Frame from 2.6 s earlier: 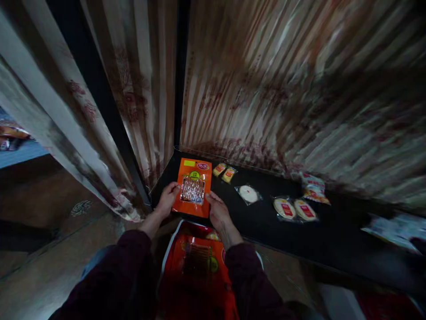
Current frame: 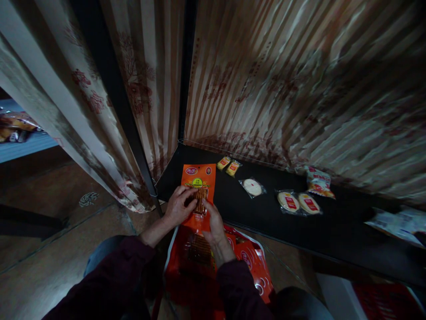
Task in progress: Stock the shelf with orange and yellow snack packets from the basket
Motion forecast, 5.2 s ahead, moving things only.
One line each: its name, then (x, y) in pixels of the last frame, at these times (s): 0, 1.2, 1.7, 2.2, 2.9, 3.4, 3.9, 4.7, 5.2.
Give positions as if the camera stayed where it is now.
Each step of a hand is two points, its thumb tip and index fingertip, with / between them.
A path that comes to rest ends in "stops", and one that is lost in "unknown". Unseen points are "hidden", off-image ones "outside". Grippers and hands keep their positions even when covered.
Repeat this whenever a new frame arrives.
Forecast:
orange snack packet: (198, 195) (195, 184) (193, 178) (193, 170) (194, 155) (193, 150) stops
left hand: (195, 200)/(199, 190) (185, 182)/(184, 177) (181, 181)/(182, 175) (179, 176)/(178, 167) (182, 162)/(181, 154) (182, 160)/(186, 155) (184, 162)/(188, 156) stops
right hand: (201, 200)/(199, 197) (200, 192)/(200, 190) (200, 186)/(198, 184) (199, 177)/(198, 175) (199, 165)/(199, 164) (198, 159)/(197, 158) unknown

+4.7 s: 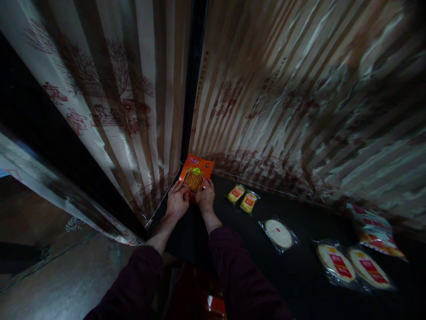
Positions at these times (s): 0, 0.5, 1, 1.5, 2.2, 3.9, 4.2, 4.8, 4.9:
orange snack packet: (194, 178) (193, 177) (192, 179) (192, 181) (191, 180) (191, 192) stops
left hand: (184, 195)/(189, 187) (185, 195)/(189, 187) (184, 195)/(187, 187) (184, 196)/(187, 188) (185, 196)/(186, 188) outside/(206, 294) outside/(208, 303) outside outside
right hand: (202, 187)/(201, 177) (198, 187)/(200, 177) (197, 188)/(198, 178) (197, 189)/(197, 178) (196, 190)/(195, 181) outside/(187, 296) outside outside outside

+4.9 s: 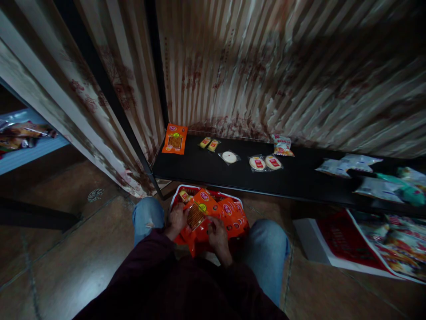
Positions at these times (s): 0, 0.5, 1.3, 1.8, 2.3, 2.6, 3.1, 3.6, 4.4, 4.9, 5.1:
orange snack packet: (196, 214) (197, 216) (201, 207) (203, 206) (196, 207) (195, 208) (190, 209) (187, 212) (186, 215) (183, 213) (184, 212)
left hand: (186, 210)/(187, 208) (188, 214)/(186, 215) (191, 211)/(189, 208) (191, 213)/(191, 208) (193, 210)/(191, 199) (193, 207)/(193, 200) (194, 211)/(197, 206) (182, 203)/(195, 206) (175, 201)/(190, 199) (180, 201)/(195, 199) (179, 200)/(194, 197)
right hand: (210, 223)/(206, 218) (210, 221)/(211, 216) (207, 218)/(207, 214) (211, 215)/(210, 211) (203, 216)/(200, 209) (198, 219)/(198, 206) (188, 225)/(188, 208) (197, 219)/(194, 210) (182, 229)/(194, 209) (180, 238)/(191, 212) (187, 228)/(188, 210)

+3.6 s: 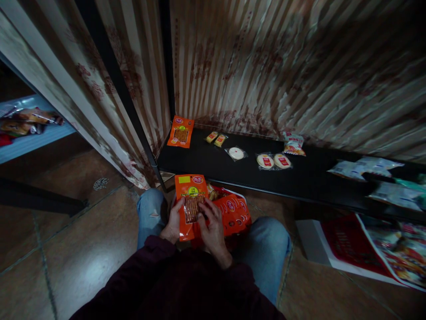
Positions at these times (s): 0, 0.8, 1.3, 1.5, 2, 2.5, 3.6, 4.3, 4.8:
orange snack packet: (192, 206) (190, 209) (188, 207) (189, 206) (199, 201) (198, 200) (188, 179) (183, 162) (182, 153)
left hand: (187, 196)/(200, 201) (180, 194)/(194, 193) (185, 195)/(200, 194) (184, 194)/(198, 192) (199, 207)/(194, 191) (195, 204)/(189, 195) (179, 181)/(177, 181) (172, 164)/(172, 164) (171, 158)/(172, 153)
right hand: (201, 214)/(198, 204) (186, 222)/(198, 203) (183, 230)/(195, 206) (190, 221)/(192, 204) (201, 210)/(197, 206) (205, 207)/(200, 204) (193, 185)/(191, 183) (186, 170)/(187, 166) (185, 161)/(185, 158)

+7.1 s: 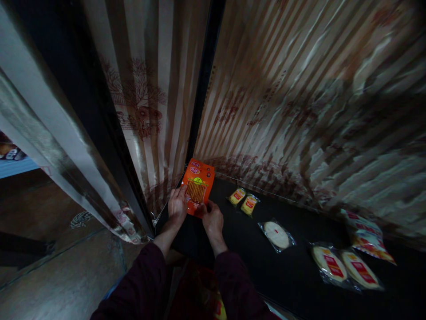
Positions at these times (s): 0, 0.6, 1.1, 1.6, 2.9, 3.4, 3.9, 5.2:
left hand: (183, 194)/(188, 185) (184, 193)/(189, 184) (185, 193)/(189, 187) (190, 196)/(192, 190) (196, 214)/(202, 209) (202, 304)/(212, 288) outside/(196, 313) outside
right hand: (204, 204)/(204, 202) (204, 202)/(204, 202) (203, 200)/(205, 195) (202, 200)/(208, 191) (199, 270)/(192, 250) outside/(204, 319) outside outside

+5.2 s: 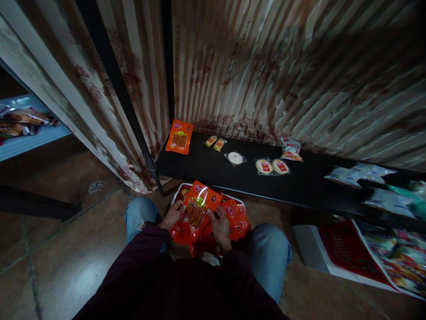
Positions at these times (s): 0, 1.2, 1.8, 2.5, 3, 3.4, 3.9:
orange snack packet: (196, 212) (197, 202) (200, 195) (202, 185) (206, 180) (205, 177) (205, 174)
left hand: (189, 206)/(185, 208) (188, 199)/(187, 199) (191, 191)/(189, 192) (192, 183)/(190, 185) (197, 177)/(195, 178) (195, 176)/(195, 172) (197, 176)/(198, 171)
right hand: (208, 209)/(212, 206) (208, 202)/(208, 200) (211, 196)/(211, 194) (207, 196)/(209, 188) (210, 189)/(212, 182) (207, 185)/(210, 177) (201, 179)/(205, 170)

